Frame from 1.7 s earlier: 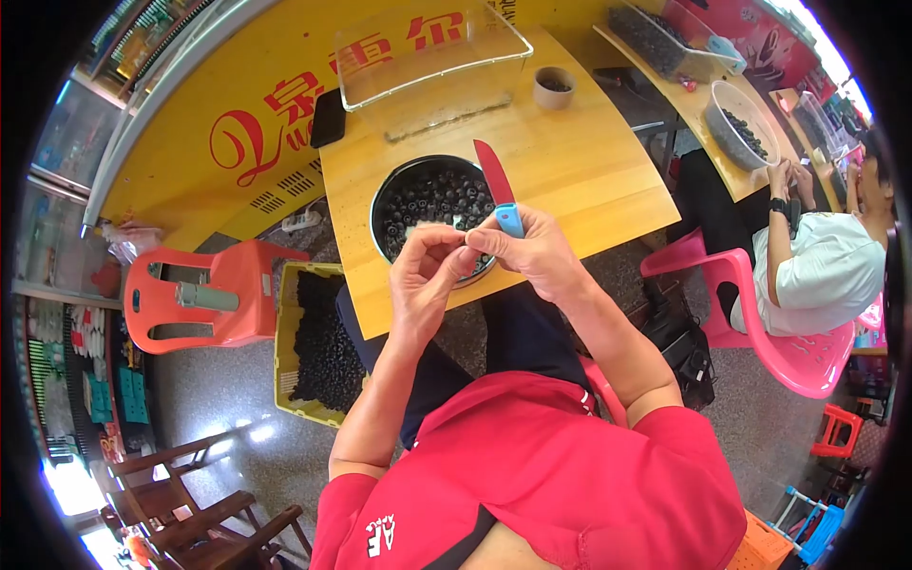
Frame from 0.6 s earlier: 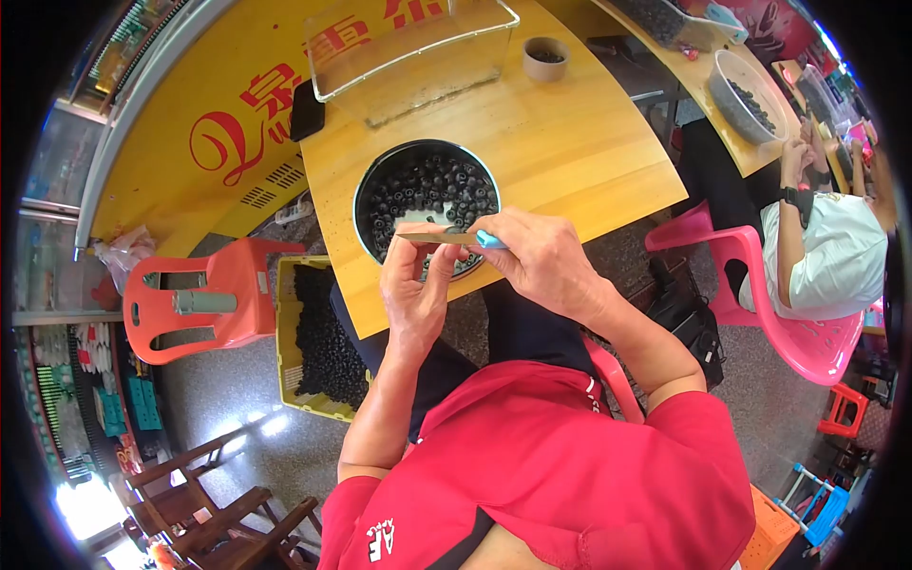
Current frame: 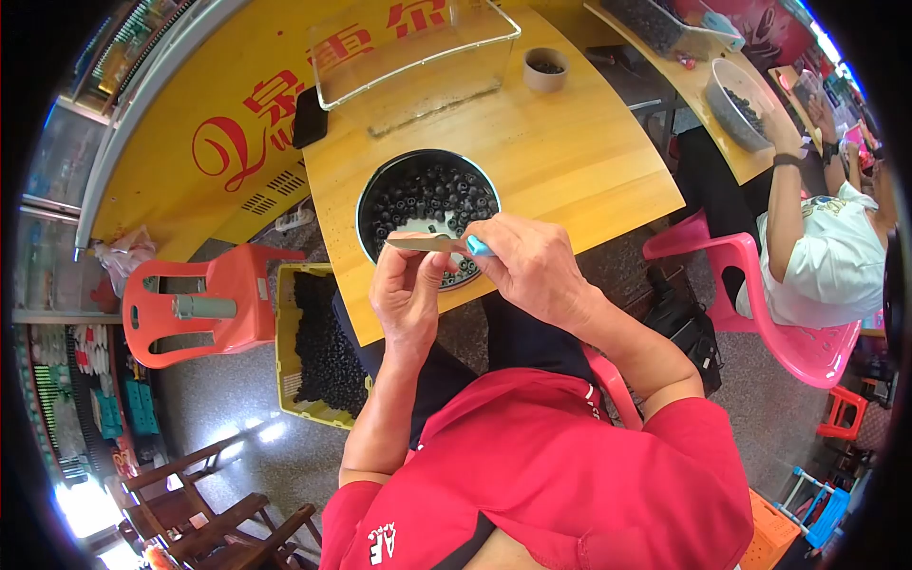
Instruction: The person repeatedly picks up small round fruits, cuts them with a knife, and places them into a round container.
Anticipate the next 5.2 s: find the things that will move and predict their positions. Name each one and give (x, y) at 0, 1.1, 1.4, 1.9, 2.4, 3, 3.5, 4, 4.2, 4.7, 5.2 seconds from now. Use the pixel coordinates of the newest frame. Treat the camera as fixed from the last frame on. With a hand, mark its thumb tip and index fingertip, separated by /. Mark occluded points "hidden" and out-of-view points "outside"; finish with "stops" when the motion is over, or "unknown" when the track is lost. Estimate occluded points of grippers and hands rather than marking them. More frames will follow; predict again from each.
knife with blue handle: (445, 244) (419, 253) (432, 250) (443, 233) (450, 228) (539, 169) (547, 179) (464, 198) (455, 202) (456, 202) (429, 257)
small dark round fruit: hidden (420, 260) (428, 259) (450, 259) (445, 269) hidden hidden hidden hidden hidden hidden
small dark round fruit: hidden hidden hidden hidden hidden hidden hidden (441, 243) (427, 253) (432, 258) (422, 261)
left hand: (441, 250)/(438, 243) (419, 264)/(417, 252) (426, 265)/(424, 253) (451, 269)/(444, 256) (446, 278)/(438, 265) (328, 322)/(316, 304) (445, 231)/(448, 217) (439, 253)/(442, 236) (435, 263)/(430, 244) (432, 271)/(428, 255) (420, 266)/(419, 252)
right hand: (475, 253)/(477, 236) (444, 268)/(441, 247) (460, 260)/(456, 239) (460, 256)/(460, 252) (450, 258)/(456, 274) (529, 185)/(527, 201) (540, 199)/(536, 212) (447, 237)/(454, 234) (439, 246)/(444, 251) (441, 247)/(444, 254) (448, 273)/(455, 255)

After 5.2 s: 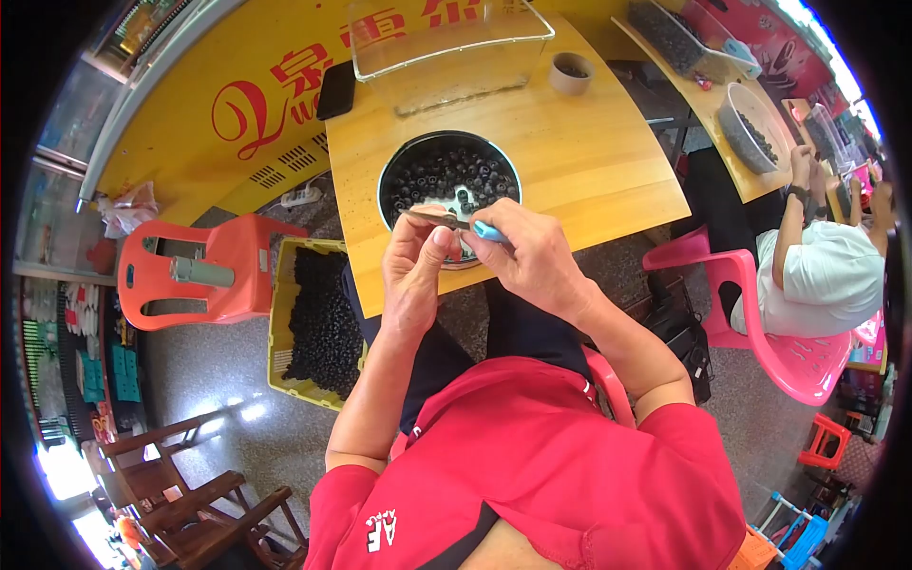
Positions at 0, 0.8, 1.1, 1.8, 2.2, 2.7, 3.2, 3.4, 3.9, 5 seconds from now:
knife with blue handle: (455, 224) (476, 192) (475, 194) (559, 167) (537, 183) (518, 179) (497, 173) (509, 165) (507, 162) (481, 194)
left hand: (446, 231)/(445, 218) (446, 243)/(446, 231) (454, 245)/(452, 229) (313, 302)/(303, 295) (423, 234)/(424, 223) (469, 220)/(464, 204) (463, 220)/(464, 202) (462, 217)/(463, 195) (468, 218)/(470, 197) (458, 226)/(458, 215)
right hand: (472, 240)/(480, 225) (480, 219)/(490, 217) (466, 230)/(457, 238) (545, 188)/(538, 204) (527, 206)/(519, 219) (512, 205)/(506, 213) (481, 210)/(473, 212) (483, 209)/(477, 210) (482, 206)/(480, 206) (484, 223)/(489, 215)

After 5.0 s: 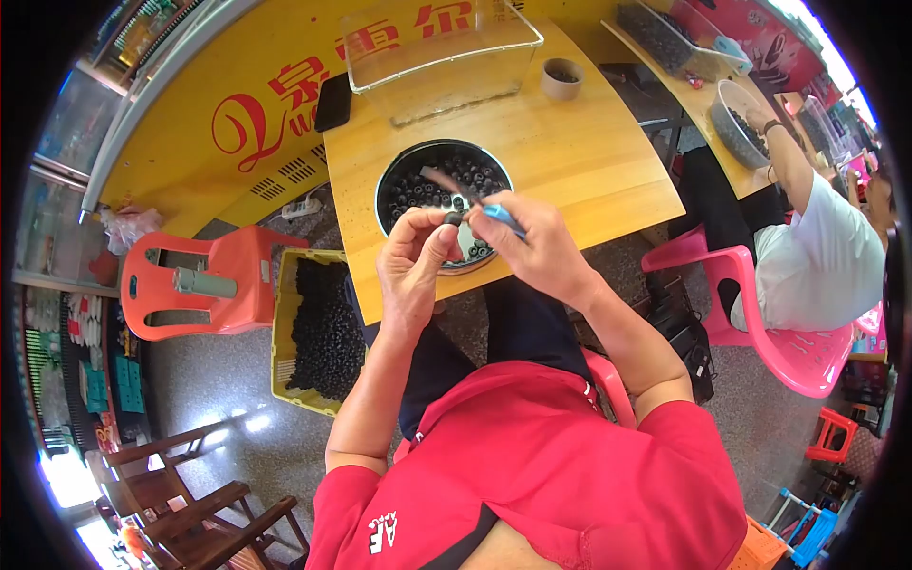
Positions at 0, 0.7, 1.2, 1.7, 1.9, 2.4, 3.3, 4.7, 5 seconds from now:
knife with blue handle: (473, 199) (465, 218) (474, 185) (447, 229) (447, 231) (453, 217) (536, 157) (575, 148) (574, 148)
small dark round fruit: (453, 219) (450, 223) (450, 231) (442, 232) (442, 236) (446, 240) (325, 287) hidden hidden
left hand: (452, 231)/(451, 220) (450, 233)/(450, 222) (450, 240)/(449, 226) (439, 240)/(439, 228) (443, 237)/(444, 224) (443, 247)/(448, 235) (328, 296)/(320, 287) outside outside
right hand: (477, 227)/(482, 220) (486, 227)/(489, 214) (462, 219)/(468, 234) (467, 241)/(471, 230) (474, 241)/(475, 225) (481, 229)/(483, 215) (522, 176)/(518, 185) (560, 163)/(555, 167) unknown

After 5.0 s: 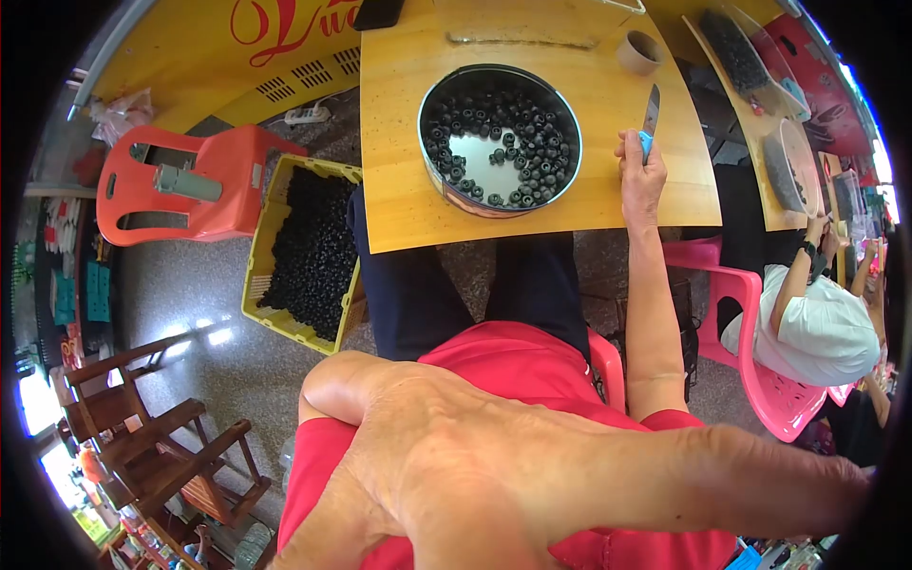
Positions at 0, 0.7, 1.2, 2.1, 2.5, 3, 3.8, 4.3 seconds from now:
knife with blue handle: (649, 125) (648, 125) (645, 127) (613, 122) (609, 121) (589, 121) (582, 126) (593, 117)
small dark round fruit: hidden hidden hidden (562, 140) (551, 159) (541, 164) stops
left hand: outside (551, 260)/(565, 255) (455, 155)/(454, 146) (547, 137)/(547, 128) (541, 169)/(542, 144) (534, 176)/(537, 152) (536, 179)/(537, 156) (533, 180)/(534, 161)

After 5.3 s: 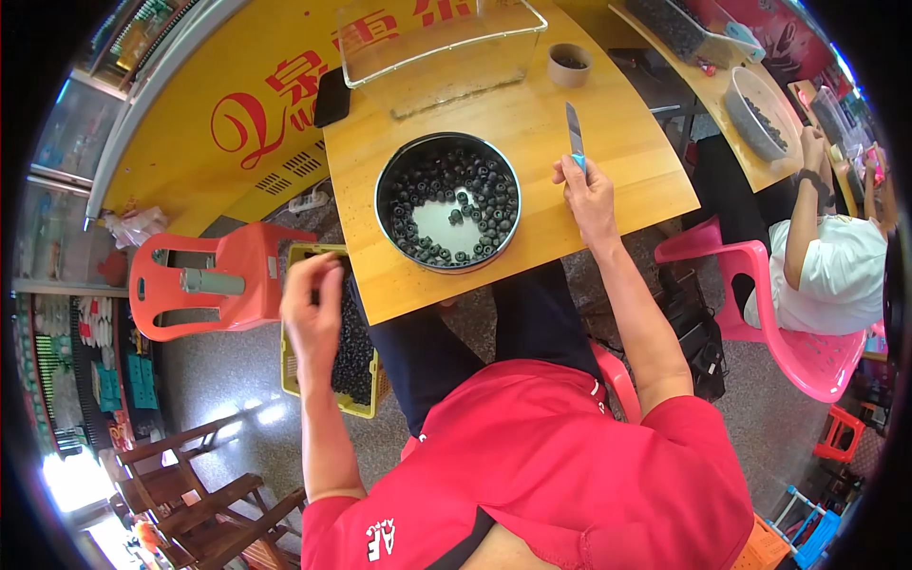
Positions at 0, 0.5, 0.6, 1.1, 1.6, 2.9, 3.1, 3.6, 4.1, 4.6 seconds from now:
knife with blue handle: (577, 145) (584, 152) (562, 157) (481, 171) (488, 168) (456, 219) (453, 221) (445, 207) (474, 165) (482, 173)
small dark round fruit: hidden hidden hidden (450, 211) (455, 223) (450, 213) (450, 214) (440, 215) (440, 228) (443, 234)
left hand: (337, 274)/(329, 261) (461, 214)/(457, 196) (468, 217)/(465, 199) (456, 224)/(448, 203) (462, 233)/(456, 220) (443, 225)/(447, 210) (444, 224)/(449, 211) (432, 228)/(439, 221) (440, 243)/(436, 221) (440, 244)/(441, 228)
right hand: (566, 159)/(557, 169) (572, 171)/(562, 183) (553, 179)/(546, 190) (470, 210)/(465, 220) (469, 212)/(468, 216) (480, 230)/(485, 211) (478, 230)/(481, 211) (476, 215)/(483, 204) (450, 219)/(456, 223) (462, 219)/(461, 217)

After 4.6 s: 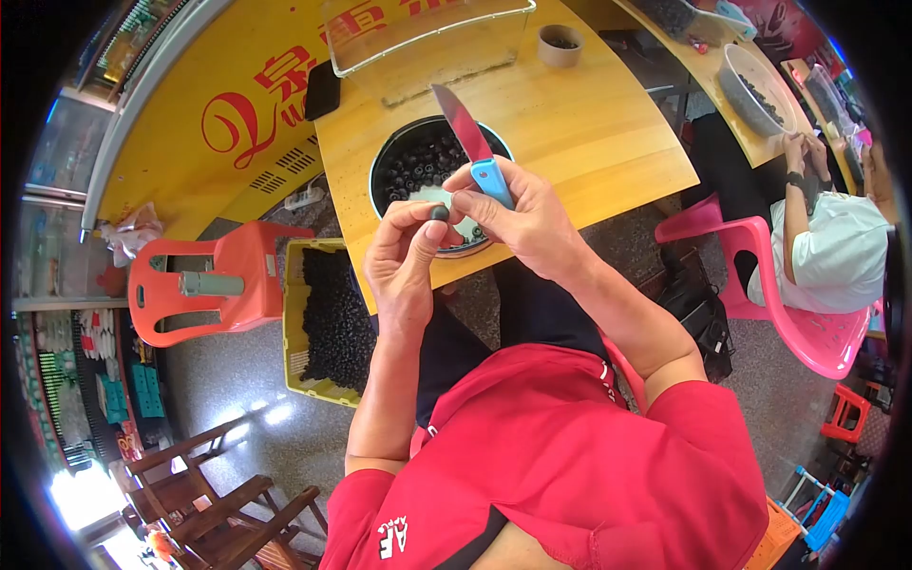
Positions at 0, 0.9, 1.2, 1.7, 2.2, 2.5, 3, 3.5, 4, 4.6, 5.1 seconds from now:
knife with blue handle: (477, 150) (443, 208) (442, 213) (462, 174) (467, 163) (438, 189) (438, 220) (457, 180) (442, 197) (439, 220) (441, 182)
right hand: (459, 196)/(457, 195) (473, 216)/(472, 199) (473, 217)/(469, 199) (480, 193)/(486, 178) (454, 204)/(456, 214) (441, 219)/(447, 216) (467, 225)/(468, 208) (456, 211)/(463, 220) (457, 215)/(463, 209) (473, 218)/(475, 204) (444, 214)/(449, 227)

